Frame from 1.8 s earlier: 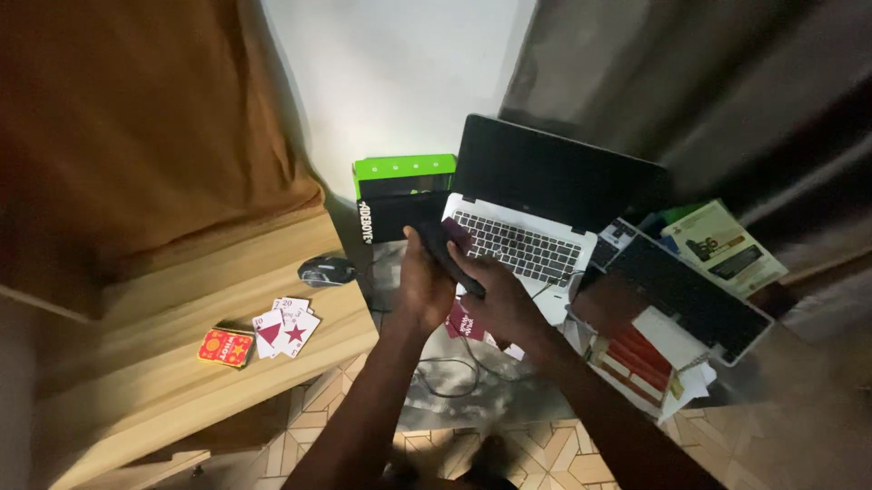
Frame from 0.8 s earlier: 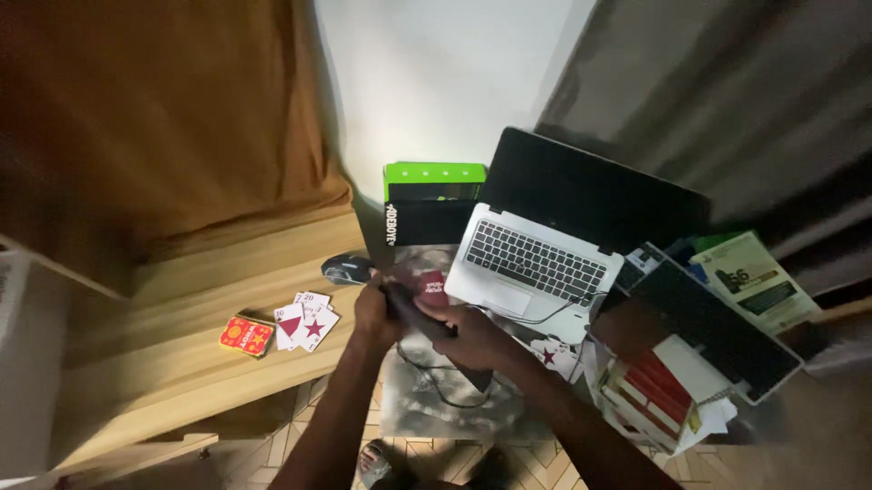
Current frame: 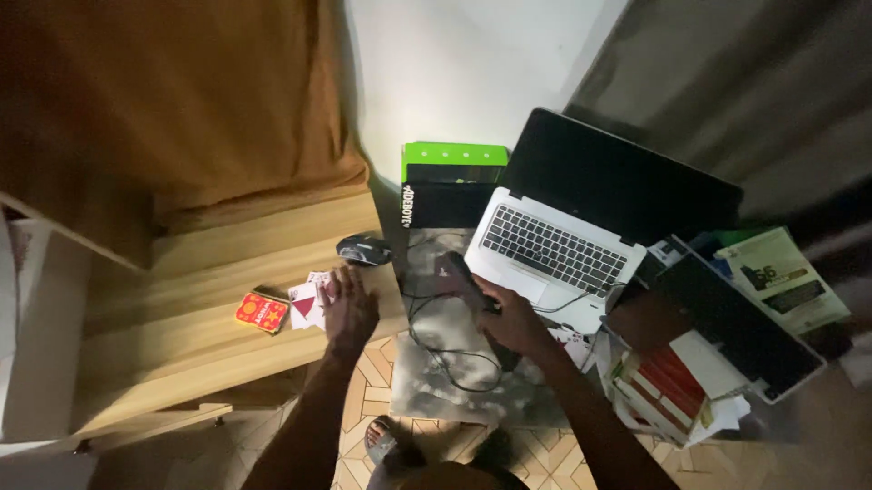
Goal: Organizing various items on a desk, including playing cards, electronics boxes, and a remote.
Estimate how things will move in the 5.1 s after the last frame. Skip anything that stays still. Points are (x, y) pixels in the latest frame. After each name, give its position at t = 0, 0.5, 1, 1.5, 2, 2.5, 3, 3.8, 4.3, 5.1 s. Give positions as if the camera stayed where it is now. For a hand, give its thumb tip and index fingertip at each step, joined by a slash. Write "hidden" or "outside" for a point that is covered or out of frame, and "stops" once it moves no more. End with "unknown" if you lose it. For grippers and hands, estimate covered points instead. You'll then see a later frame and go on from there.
dark folded cloth: (476, 299) (570, 348) (590, 370) (546, 305) (443, 301) (387, 328) (480, 344) (619, 352) (529, 304) (434, 287)
playing card with star: hidden hidden hidden hidden (414, 268) (356, 259) (359, 272) (365, 294) (365, 294) hidden
playing card with star: hidden hidden hidden hidden (556, 335) (556, 335) (556, 335) (553, 331) (491, 315) (361, 280)
left hand: (375, 292)/(351, 268) (516, 339)/(525, 324) (528, 337)/(530, 307) (510, 269)/(529, 276) (399, 261)/(435, 257) (357, 256)/(378, 278) (377, 283)/(352, 270) (537, 328)/(528, 304) (482, 277)/(509, 274) (358, 273)/(363, 259)
right hand: (477, 313)/(475, 271) (565, 352)/(566, 321) (585, 363)/(583, 344) (550, 333)/(546, 287) (453, 325)/(438, 273) (384, 330)/(381, 299) (485, 364)/(481, 331) (617, 372)/(614, 338) (543, 344)/(530, 296) (438, 313)/(434, 272)

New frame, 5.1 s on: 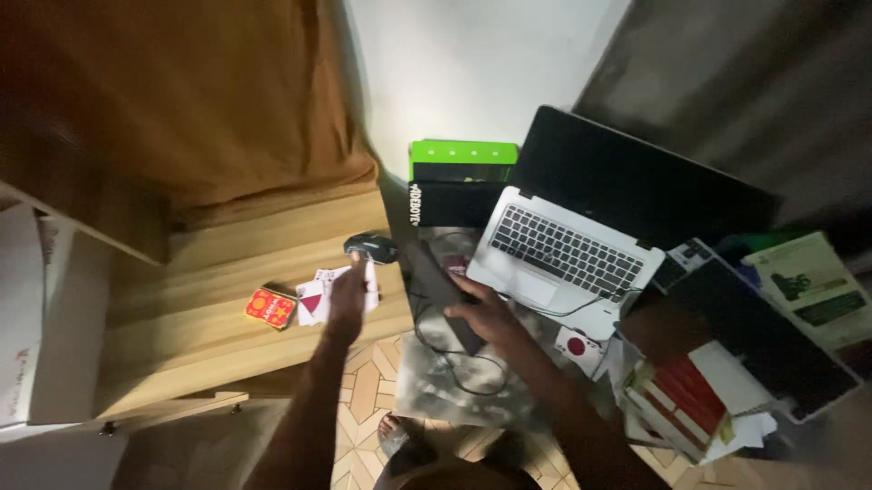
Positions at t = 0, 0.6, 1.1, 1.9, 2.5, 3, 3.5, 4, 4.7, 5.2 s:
dark folded cloth: (443, 291) (443, 340) (594, 353) (617, 362) (556, 308) (439, 302) (383, 343) (528, 340) (654, 346) (559, 293)
playing card with star: (368, 283) (343, 283) (343, 283) (343, 283) (343, 283) (343, 283) hidden hidden hidden hidden
playing card with circle: (576, 346) (576, 346) (576, 346) (582, 338) (490, 296) (398, 254) (327, 292) stops
playing card with triangle: hidden hidden hidden hidden hidden hidden (560, 352) (574, 349) (590, 347) (542, 297)
left hand: (367, 275)/(374, 260) (334, 255)/(317, 259) (557, 333)/(557, 322) (559, 337)/(560, 314) (523, 295)/(540, 295) (399, 273)/(414, 269) (318, 278)/(330, 292) (458, 301)/(452, 285) (561, 341)/(565, 319) (558, 313)/(557, 303)
right hand: (446, 318)/(444, 276) (453, 363)/(438, 324) (588, 361)/(590, 340) (624, 377)/(611, 346) (567, 342)/(562, 302) (465, 315)/(452, 278) (398, 357)/(385, 333) (535, 359)/(529, 330) (653, 367)/(647, 355) (575, 331)/(577, 285)

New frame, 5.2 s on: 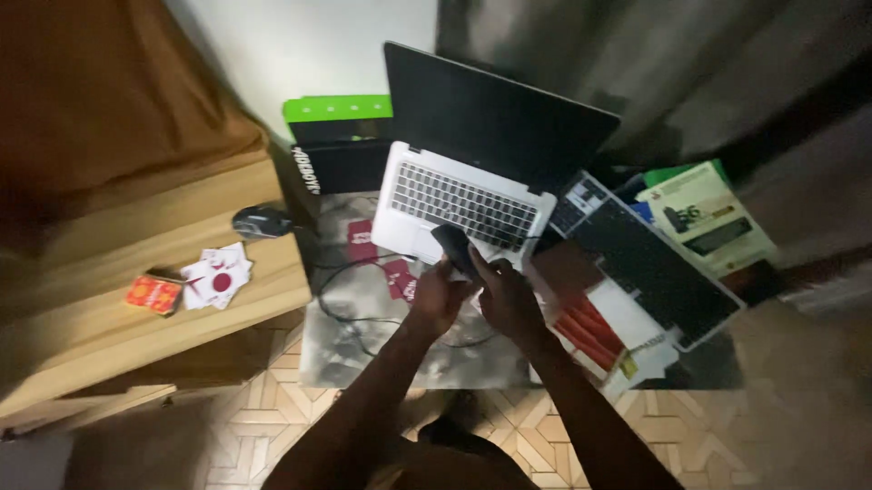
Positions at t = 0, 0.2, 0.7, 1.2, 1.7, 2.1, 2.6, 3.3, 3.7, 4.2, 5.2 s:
dark folded cloth: (459, 255) (400, 276) (325, 299) (386, 320) (524, 302) (534, 307) (504, 273) (409, 247) (330, 294) (360, 310) (532, 323)
playing card with triangle: (422, 259) (385, 235) (300, 249) (212, 265) (225, 277) (225, 277) (225, 277) (225, 277) (225, 277) hidden hidden
playing card with square: hidden hidden (480, 310) (480, 310) (488, 305) (493, 302) (455, 273) (381, 237) (310, 249) (241, 254) (231, 272)
left hand: (462, 275)/(464, 264) (374, 246)/(397, 237) (302, 247)/(314, 262) (256, 265)/(224, 251) (481, 314)/(493, 298) (478, 313)/(486, 290) (450, 272)/(457, 274) (369, 242)/(382, 233) (295, 240)/(311, 229) (267, 258)/(244, 250) (461, 292)/(467, 282)
right hand: (480, 290)/(475, 244) (432, 309)/(410, 260) (319, 312)/(326, 284) (405, 345)/(404, 318) (530, 324)/(540, 302) (541, 322)/(539, 302) (505, 298)/(501, 274) (431, 283)/(417, 234) (372, 320)/(340, 297) (385, 319)/(369, 303) (531, 327)/(544, 309)

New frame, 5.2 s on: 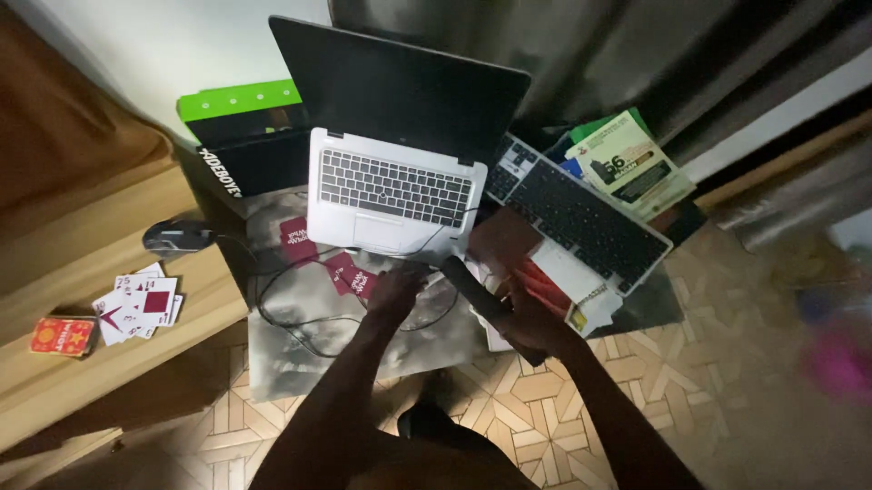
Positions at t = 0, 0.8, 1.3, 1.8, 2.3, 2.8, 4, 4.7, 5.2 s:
dark folded cloth: (486, 305) (387, 240) (277, 291) (229, 284) (198, 327) (364, 289) (401, 280) (389, 306) (330, 296)
playing card with triangle: hidden (381, 258) (247, 248) (203, 258) (185, 290) (169, 319) (169, 319) (169, 319) hidden
playing card with circle: hidden (407, 292) (407, 292) (407, 292) (407, 292) hidden (375, 247) (325, 262) (166, 300)
left hand: (416, 285)/(421, 275) (390, 260)/(390, 247) (224, 236)/(263, 232) (188, 253)/(224, 237) (157, 276)/(192, 276) (287, 269)/(282, 272) (368, 251)/(380, 241) (314, 265)/(329, 263) (192, 295)/(198, 296)
right hand: (485, 309)/(497, 290) (409, 276)/(394, 233) (310, 309)/(281, 285) (227, 301)/(233, 272) (202, 344)/(195, 318) (365, 304)/(362, 273) (435, 311)/(402, 273) (403, 328)/(384, 287) (332, 316)/(330, 285)

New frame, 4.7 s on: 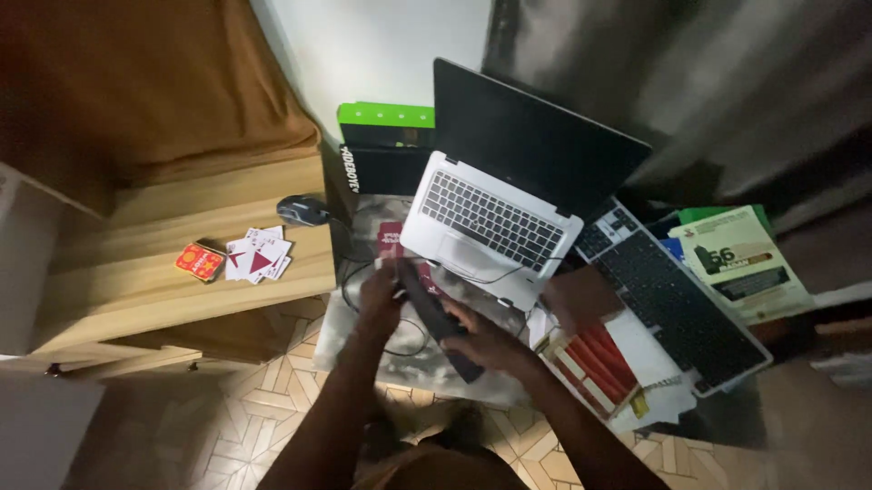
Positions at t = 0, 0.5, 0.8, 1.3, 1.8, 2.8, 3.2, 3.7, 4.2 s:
dark folded cloth: (436, 317) (388, 290) (344, 269) (452, 287) (476, 303) (463, 318) (477, 285) (336, 290) (257, 287)
playing card with circle: (395, 259) (261, 246) (249, 251) (249, 251) (249, 251) (249, 251) (249, 251) (249, 251) hidden
maroon-backed triangle playing card: (427, 300) (427, 300) (427, 300) (427, 300) (427, 300) (432, 273) (434, 259) hidden hidden
left hand: (383, 258)/(396, 261) (278, 249)/(282, 252) (285, 240)/(275, 231) (432, 291)/(434, 276) (426, 297)/(430, 280) (436, 307)/(432, 284) (418, 240)/(427, 256) (317, 220)/(340, 236) (252, 213)/(266, 238)
right hand: (442, 342)/(437, 298) (383, 308)/(390, 280) (343, 291)/(362, 264) (440, 313)/(461, 294) (471, 332)/(486, 304) (464, 342)/(470, 314) (463, 304)/(481, 282) (332, 316)/(330, 276) (258, 322)/(258, 271)

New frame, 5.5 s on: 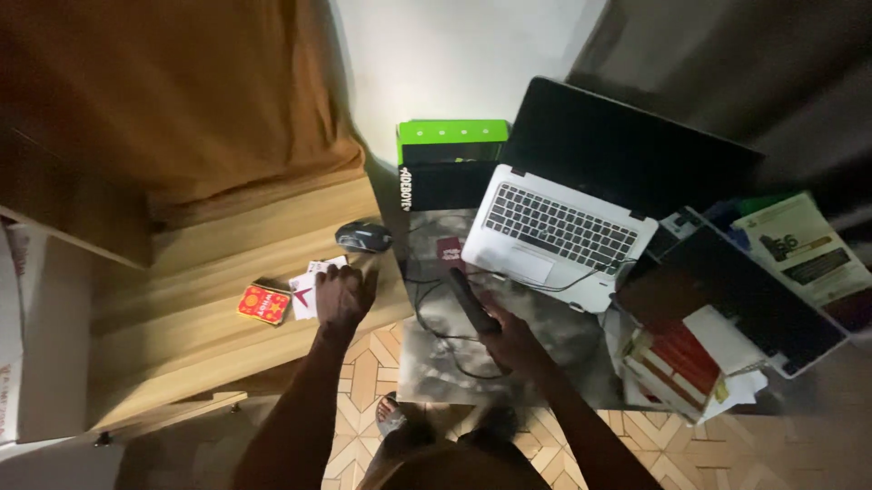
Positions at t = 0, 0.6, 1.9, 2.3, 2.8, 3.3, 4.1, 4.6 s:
dark folded cloth: (476, 312) (524, 291) (520, 296) (529, 297) (533, 296) (525, 286) (531, 293) (538, 308)
maroon-backed triangle playing card: (335, 271) (357, 288) stops
maroon-backed playing card: hidden (488, 310) (500, 305) (518, 328) (516, 335) (518, 332) (513, 325) (517, 315)
left hand: (376, 268)/(358, 282) (488, 314)/(470, 286) (496, 314)/(483, 286) (489, 302)/(487, 285) (507, 315)/(502, 302) (508, 311)/(500, 289) (506, 316)/(492, 292) (507, 306)/(493, 285)
right hand: (482, 338)/(482, 299) (538, 317)/(535, 285) (536, 327)/(531, 292) (536, 320)/(535, 291) (547, 328)/(543, 297) (537, 316)/(536, 279) (549, 318)/(542, 288) (553, 330)/(547, 296)

